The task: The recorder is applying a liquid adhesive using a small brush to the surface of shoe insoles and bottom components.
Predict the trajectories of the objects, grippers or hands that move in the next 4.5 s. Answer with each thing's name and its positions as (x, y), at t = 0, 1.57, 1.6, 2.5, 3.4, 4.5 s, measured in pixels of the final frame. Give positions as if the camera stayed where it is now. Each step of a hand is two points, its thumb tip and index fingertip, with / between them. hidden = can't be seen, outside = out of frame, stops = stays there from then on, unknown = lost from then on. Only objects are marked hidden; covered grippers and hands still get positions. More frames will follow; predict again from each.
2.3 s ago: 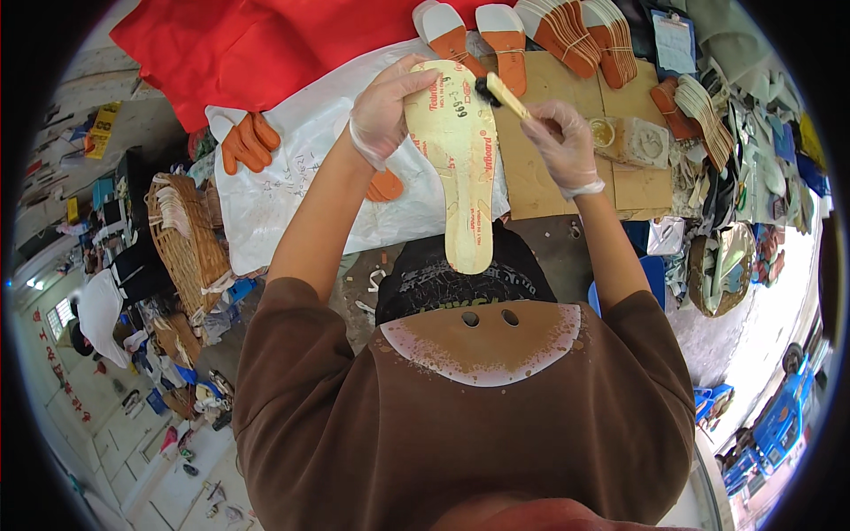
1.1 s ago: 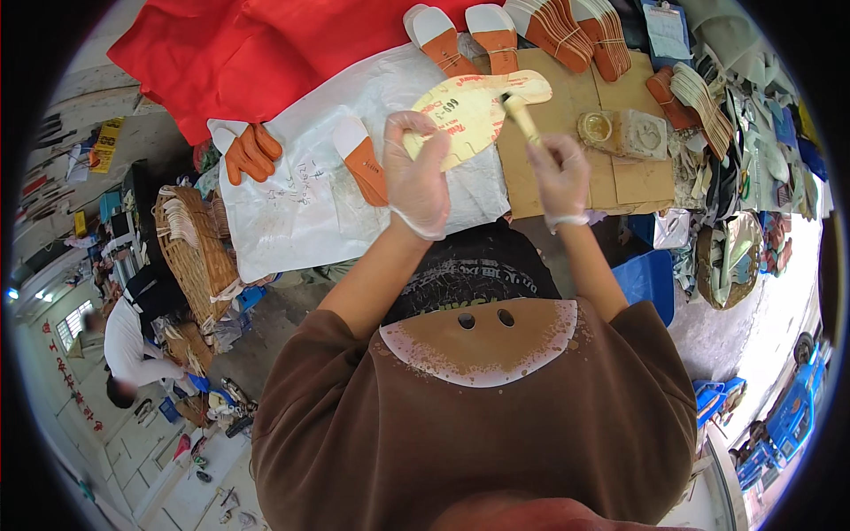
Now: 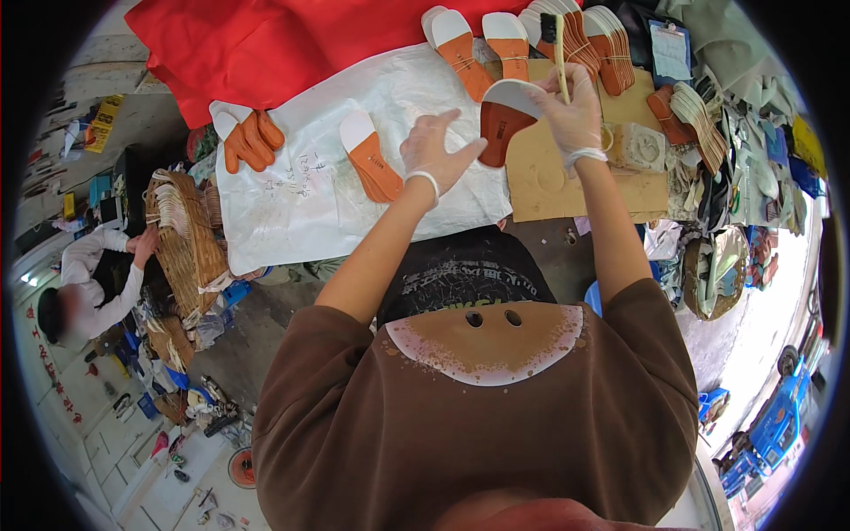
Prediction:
small brush with cream handle and black bristles: (559, 53) (549, 101) (542, 108) (474, 140) (509, 166) (402, 116)
orange insole with white toe and cream underside: (507, 119) (475, 168) (473, 167) (421, 128) (410, 160) (243, 145)
left hand: (484, 141)/(455, 113) (473, 164)/(477, 168) (471, 163)/(475, 168) (402, 142)/(403, 140) (372, 168)/(375, 149) (243, 148)/(245, 150)
right hand: (528, 89)/(548, 78) (568, 123)/(579, 123) (564, 128)/(575, 128) (495, 157)/(510, 162) (528, 168)/(534, 158) (407, 124)/(416, 132)

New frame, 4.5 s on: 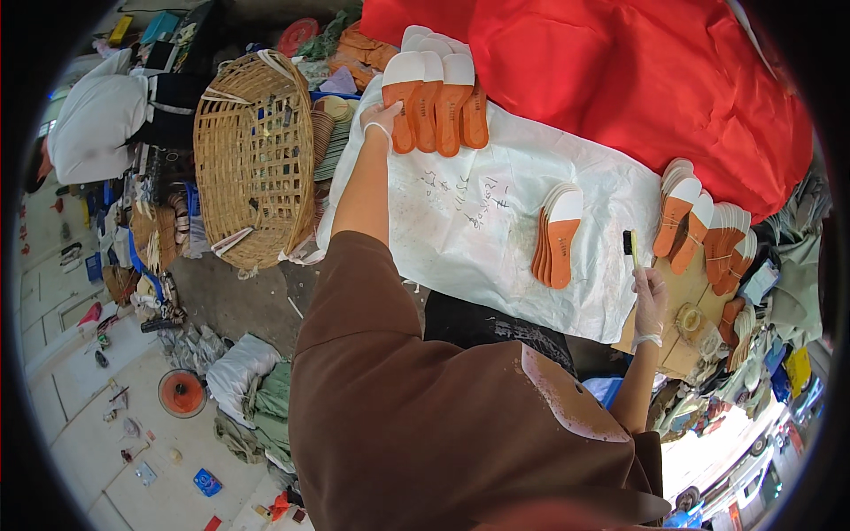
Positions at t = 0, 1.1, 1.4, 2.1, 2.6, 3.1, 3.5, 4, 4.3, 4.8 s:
small brush with cream handle and black bristles: (634, 255) (686, 328) (682, 314) (683, 320) (680, 330) (708, 340) (678, 364) (711, 342) (719, 328) (688, 345)
orange insole with white toe and cream underside: (562, 235) (566, 245) (562, 242) (557, 240) (641, 303) (691, 372) (696, 374) (724, 347) (730, 372) (739, 356)
left hand: (399, 102)/(396, 104) (564, 225)/(565, 187) (557, 212)/(553, 180) (541, 199)/(539, 176) (641, 255)/(637, 236) (717, 300)/(711, 285) (720, 297)/(717, 286) (716, 293)/(723, 255) (694, 349)/(708, 331) (691, 348)/(699, 341)
right hand: (637, 269)/(634, 276) (680, 328)/(677, 334) (674, 321)/(674, 326) (676, 329)/(669, 328) (680, 340)/(672, 334) (706, 353)/(713, 349) (686, 372)/(691, 364) (707, 359)/(709, 355) (709, 344)/(710, 342) (680, 363)/(678, 359)

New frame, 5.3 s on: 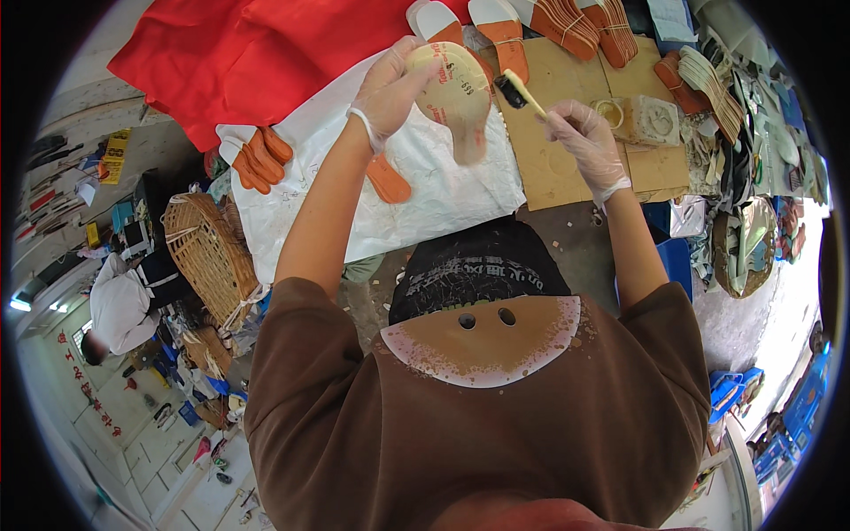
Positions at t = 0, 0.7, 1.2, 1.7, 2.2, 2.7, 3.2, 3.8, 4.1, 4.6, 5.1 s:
small brush with cream handle and black bristles: (525, 97) (494, 145) (557, 94) (516, 131) (467, 75) (513, 25) (467, 112) (486, 124) (489, 124) (492, 89) (443, 105)
orange insole with white toe and cream underside: (458, 97) (440, 148) (443, 89) (434, 89) (432, 113) (469, 123) (451, 145) (438, 156) (430, 156) (426, 162) (391, 127)
left hand: (442, 65)/(444, 61) (392, 63)/(414, 58) (389, 108)/(380, 81) (412, 124)/(396, 113) (436, 116)/(424, 103) (465, 147)/(455, 133) (460, 162)/(461, 156) (443, 172)/(448, 168) (433, 167)/(442, 167) (431, 176)/(432, 172) (373, 148)/(371, 147)
right hand: (546, 119)/(542, 122) (528, 147)/(530, 132) (563, 123)/(568, 124) (519, 159)/(523, 152) (451, 144)/(471, 103) (485, 65)/(504, 47) (494, 109)/(504, 97) (519, 112)/(530, 104) (524, 121)/(534, 114) (515, 105)/(531, 100) (471, 118)/(483, 125)

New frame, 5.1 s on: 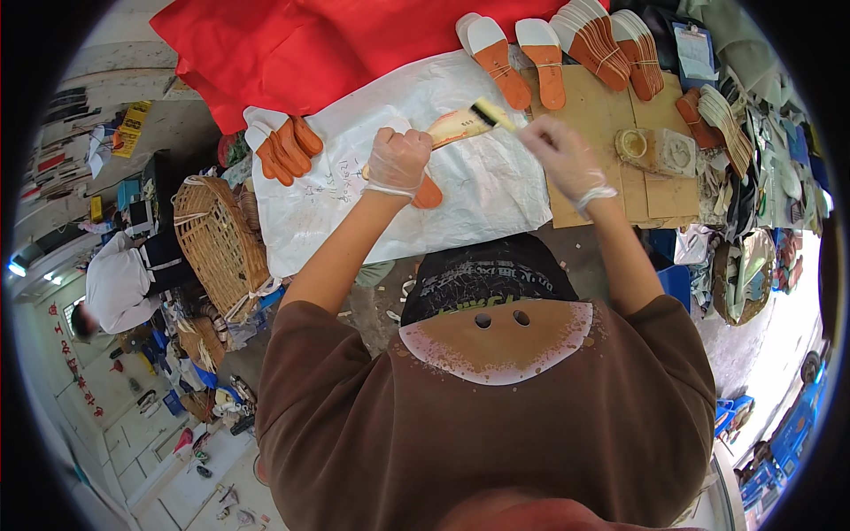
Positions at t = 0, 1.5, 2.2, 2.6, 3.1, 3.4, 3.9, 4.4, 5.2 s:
small brush with cream handle and black bristles: (499, 118) (488, 162) (463, 111) (446, 118) (438, 127) (473, 118) (630, 159) (632, 154) (620, 157)
orange insole with white toe and cream underside: (445, 131) (384, 172) (285, 170) (292, 138) (298, 127) (287, 132) (298, 135) stops
orange insole with white toe and cream underside: (420, 186) (420, 186) (420, 186) (420, 186) (420, 186) (420, 186) (398, 157) (424, 158) (572, 134)
left hand: (420, 150)/(418, 149) (355, 159)/(348, 142) (297, 175)/(296, 174) (306, 142)/(306, 141) (314, 133)/(293, 138) (313, 125)/(293, 126) (418, 147)/(391, 126) (386, 152)/(369, 133) (464, 97)/(461, 83)
right hand: (526, 134)/(534, 142) (520, 170)/(519, 158) (474, 123)/(475, 133) (454, 129)/(457, 138) (445, 138)/(449, 149) (481, 135)/(483, 146) (628, 170)/(633, 179) (629, 164)/(628, 174) (632, 168)/(617, 170)

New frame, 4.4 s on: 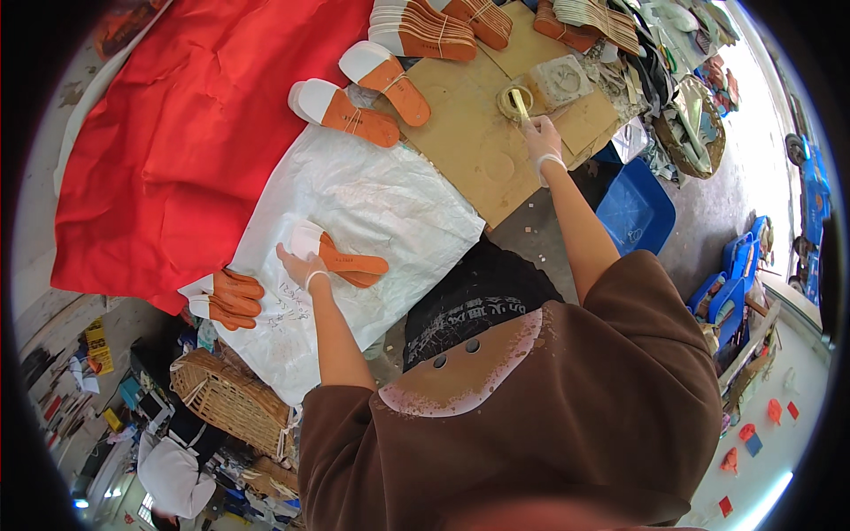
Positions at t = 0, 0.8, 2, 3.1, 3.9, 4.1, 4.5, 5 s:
small brush with cream handle and black bristles: (521, 108) (508, 132) (526, 175) (486, 121) (450, 168) (478, 222) (489, 110) (441, 227)
orange insole with white toe and cream underside: (337, 256) (390, 212) (403, 211) (407, 164) (421, 265) (403, 257) (395, 194) (384, 193)
left hand: (309, 255)/(285, 248) (328, 191)/(320, 174) (274, 173)/(283, 147) (368, 162)/(363, 145) (338, 156)/(356, 142) (302, 165)/(326, 149) (332, 201)/(314, 177) (370, 211)/(351, 213)
right hand: (523, 120)/(529, 128) (526, 135)/(513, 146) (548, 177)/(549, 170) (508, 122)/(497, 136) (481, 166)/(482, 154) (504, 206)/(505, 195) (507, 137)/(512, 137) (463, 222)/(468, 212)

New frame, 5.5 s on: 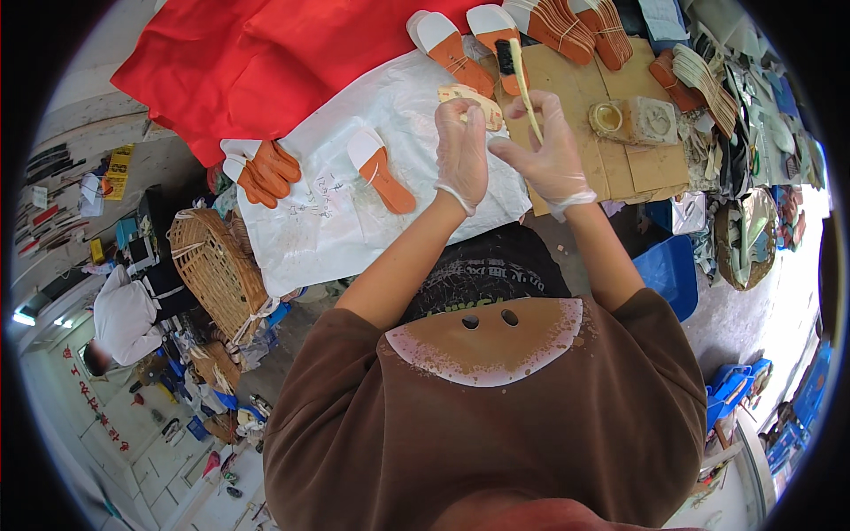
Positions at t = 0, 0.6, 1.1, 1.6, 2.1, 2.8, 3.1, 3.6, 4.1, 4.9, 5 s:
small brush with cream handle and black bristles: (519, 80) (574, 44) (502, 132) (536, 90) (522, 129) (490, 128) (473, 156) (533, 170) (523, 167) (476, 164) (451, 156)
orange insole with white toe and cream underside: (473, 106) (512, 136) (492, 162) (474, 169) (467, 168) (436, 142) (419, 145) (433, 190) (423, 173) (354, 170) (342, 178)
left hand: (480, 118)/(471, 102) (505, 159)/(498, 150) (492, 170)/(491, 161) (471, 170)/(474, 162) (461, 169)/(468, 162) (421, 159)/(422, 160) (400, 162)/(401, 161) (391, 179)/(384, 172) (373, 161)/(369, 156) (336, 182)/(337, 178) (325, 191)/(325, 189)
right hand: (496, 141)/(519, 108) (540, 82)/(559, 65) (530, 127)/(543, 119) (552, 115)/(564, 113) (546, 139)/(556, 135) (517, 145)/(528, 152) (501, 171)/(516, 171) (516, 168)/(526, 166) (548, 175)/(554, 170) (497, 175)/(517, 175) (478, 174)/(495, 173)

